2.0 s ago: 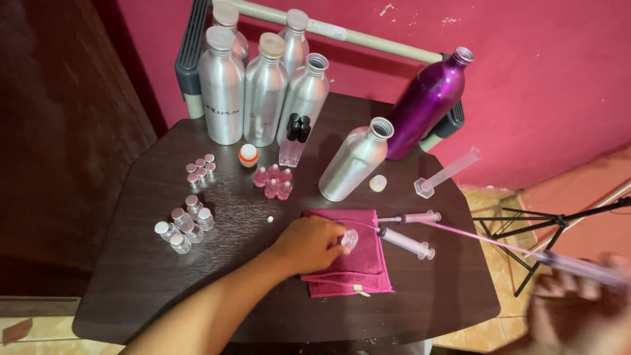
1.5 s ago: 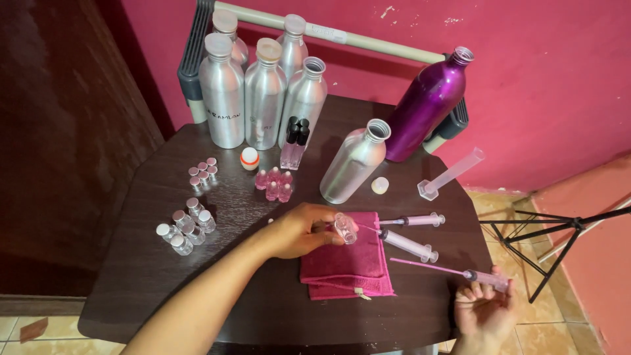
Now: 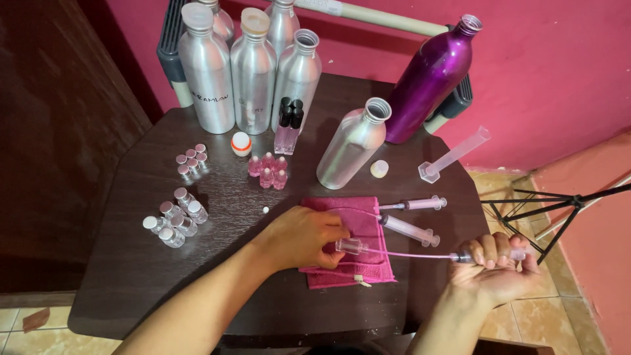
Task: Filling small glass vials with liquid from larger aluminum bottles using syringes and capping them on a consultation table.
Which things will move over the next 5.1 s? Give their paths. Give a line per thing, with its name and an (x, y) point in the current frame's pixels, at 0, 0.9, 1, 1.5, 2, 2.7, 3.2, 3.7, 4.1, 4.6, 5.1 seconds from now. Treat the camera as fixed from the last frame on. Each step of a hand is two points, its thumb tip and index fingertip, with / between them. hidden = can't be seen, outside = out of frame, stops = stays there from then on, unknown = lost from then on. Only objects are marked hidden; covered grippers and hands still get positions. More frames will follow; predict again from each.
syringe with straight pink tube: (485, 256) (539, 244) (629, 217) outside (617, 98) (579, 156) (558, 189) (525, 190) (516, 184) (523, 183) (521, 183)
small clear glass vial: (349, 246) (348, 238) (348, 239) (350, 244) (350, 245) (352, 236) (345, 235) (348, 235) (348, 235) (349, 232) (348, 230)
tiny white vial plug: (265, 210) (265, 210) (265, 210) (265, 210) (265, 210) (265, 210) (265, 210) (296, 216) (323, 221) hidden hidden
left hand: (340, 251)/(344, 237) (338, 243)/(345, 230) (339, 243)/(344, 231) (337, 246)/(339, 239) (338, 248)/(335, 240) (344, 244)/(338, 233) (343, 247)/(338, 227) (283, 226)/(284, 206) (323, 228)/(324, 217) (355, 235)/(352, 232) (349, 232)/(344, 231)
right hand: (526, 254)/(517, 250) outside/(577, 242) outside outside outside unknown

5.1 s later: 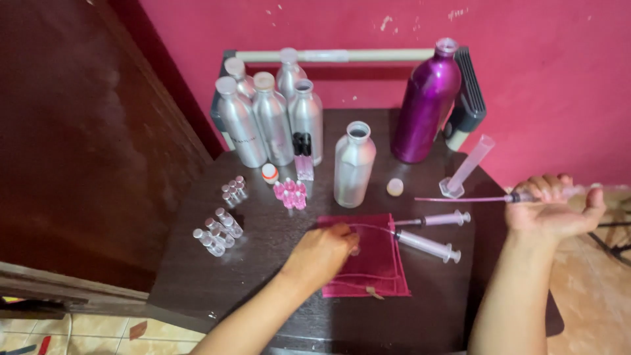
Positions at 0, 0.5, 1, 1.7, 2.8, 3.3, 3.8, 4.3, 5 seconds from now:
syringe with straight pink tube: (542, 194) (543, 194) (542, 194) (540, 194) (541, 194) (539, 194) (540, 193) (531, 192) (438, 192)
small clear glass vial: (353, 247) (272, 229) (258, 225) (239, 219) (239, 219) (241, 218) (238, 218) stops
small glass vial for pink liquid: (289, 200) (289, 200) (289, 200) (289, 200) (289, 200) (289, 200) (287, 196) (283, 217) (335, 253)
tiny white vial plug: (287, 194) (287, 194) (287, 194) (287, 194) (287, 194) (287, 194) hidden hidden (339, 249)
left hand: (354, 249)/(349, 248) (268, 228)/(275, 229) (238, 221)/(240, 219) (234, 182)/(241, 174) (225, 203)/(214, 199) (225, 199)/(235, 189) (286, 203)/(281, 193) (280, 216)/(279, 220) (339, 255)/(341, 248)
right hand: (596, 192)/(568, 186) (595, 192)/(569, 183) (595, 191)/(569, 184) (596, 191)/(567, 185) (594, 191)/(566, 183) (594, 190)/(567, 183) (593, 190)/(564, 183) (580, 183)/(555, 181) (465, 177)/(451, 179)

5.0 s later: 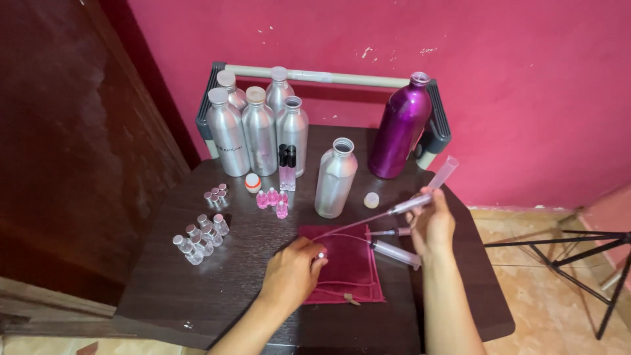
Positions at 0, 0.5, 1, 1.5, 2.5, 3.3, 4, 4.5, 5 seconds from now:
syringe with straight pink tube: (412, 203) (418, 240) (397, 241) (406, 241) (406, 241) (413, 244) (417, 247) (418, 246) (470, 214)
small glass vial for pink liquid: (317, 259) (332, 258) (336, 250) (341, 249) (340, 249) (343, 255) stops
tiny white vial plug: (321, 255) (340, 256) (346, 245) (350, 245) hidden hidden (384, 214) stops
left hand: (322, 261)/(324, 255) (329, 266)/(336, 258) (341, 256)/(345, 242) (342, 258)/(347, 246) (345, 257)/(351, 246) (347, 264)/(351, 251) (341, 266)/(346, 250) stops
right hand: (435, 190)/(423, 192) (429, 229)/(429, 229) (399, 232)/(405, 224) (342, 250)/(342, 251) (343, 242)/(349, 251) (390, 215)/(389, 212) (438, 254)/(430, 238) (440, 254)/(438, 248) (488, 213)/(477, 211)

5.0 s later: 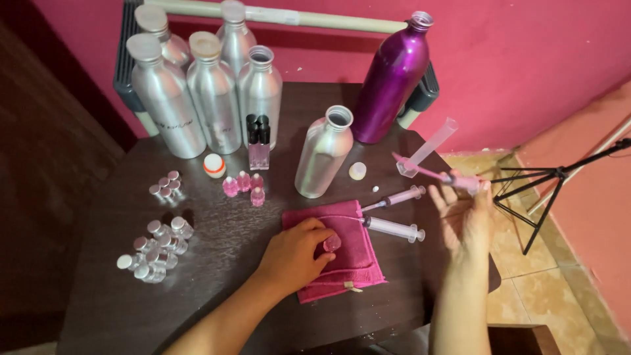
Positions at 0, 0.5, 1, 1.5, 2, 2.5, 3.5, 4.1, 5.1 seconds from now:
syringe with straight pink tube: (463, 182) (493, 195) (465, 203) (430, 216) (417, 216) (404, 217) (386, 199) (377, 201) (379, 208)
left hand: (332, 257)/(333, 238) (333, 258)/(336, 237) (334, 261)/(335, 237) (335, 260)/(336, 236) (334, 260)/(337, 238) (329, 259)/(337, 239) (354, 235)/(351, 199) (372, 224)/(368, 206) (372, 227)/(369, 213)
right hand: (483, 181)/(472, 179) (523, 189)/(514, 182) (508, 197)/(483, 194) (471, 210)/(435, 214) (461, 204)/(420, 214) (470, 206)/(409, 217) (420, 184)/(384, 177) (385, 191)/(376, 171) (419, 167)/(405, 162)

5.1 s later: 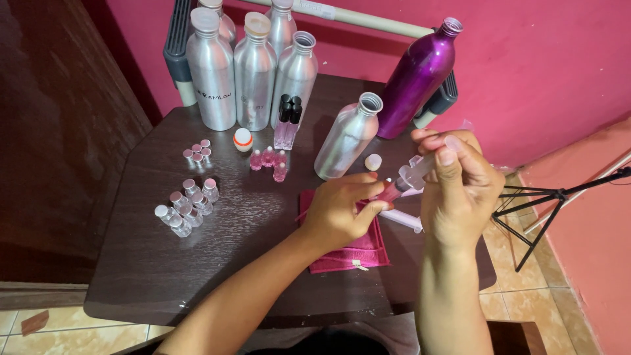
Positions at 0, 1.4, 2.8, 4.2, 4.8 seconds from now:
syringe with straight pink tube: (399, 185) (474, 188) (608, 126) (559, 108) (541, 113)
left hand: (388, 206)/(385, 194) (449, 189)/(457, 178) (334, 211)/(344, 191) (333, 218)/(342, 198) (329, 223)/(342, 204)
right hand: (443, 148)/(430, 143) outside/(507, 182) outside (611, 98)/(564, 102) (579, 107)/(550, 110)

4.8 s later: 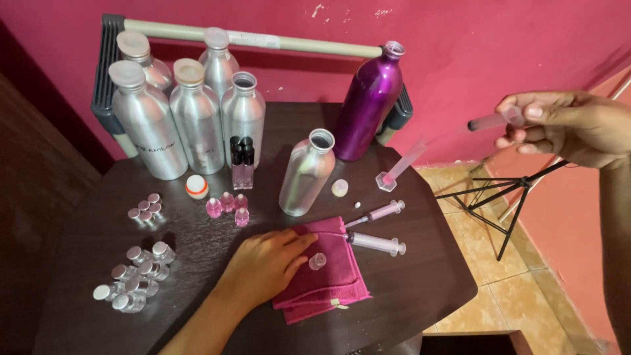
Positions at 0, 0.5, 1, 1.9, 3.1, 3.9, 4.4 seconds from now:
syringe with straight pink tube: (493, 120) (497, 120) (448, 160) (378, 218) (372, 230) stops
large syringe with curved tube: (376, 243) (376, 243) (376, 243) (376, 243) (376, 243) (371, 261) (431, 263)
left hand: (303, 260)/(314, 237) (304, 258)/(313, 234) (312, 267)/(317, 243) (284, 253)/(279, 250) (297, 246)/(295, 235) (321, 256)/(325, 251) (303, 234)/(304, 236)
right hand: (527, 113)/(501, 118) (535, 107)/(515, 104) unknown

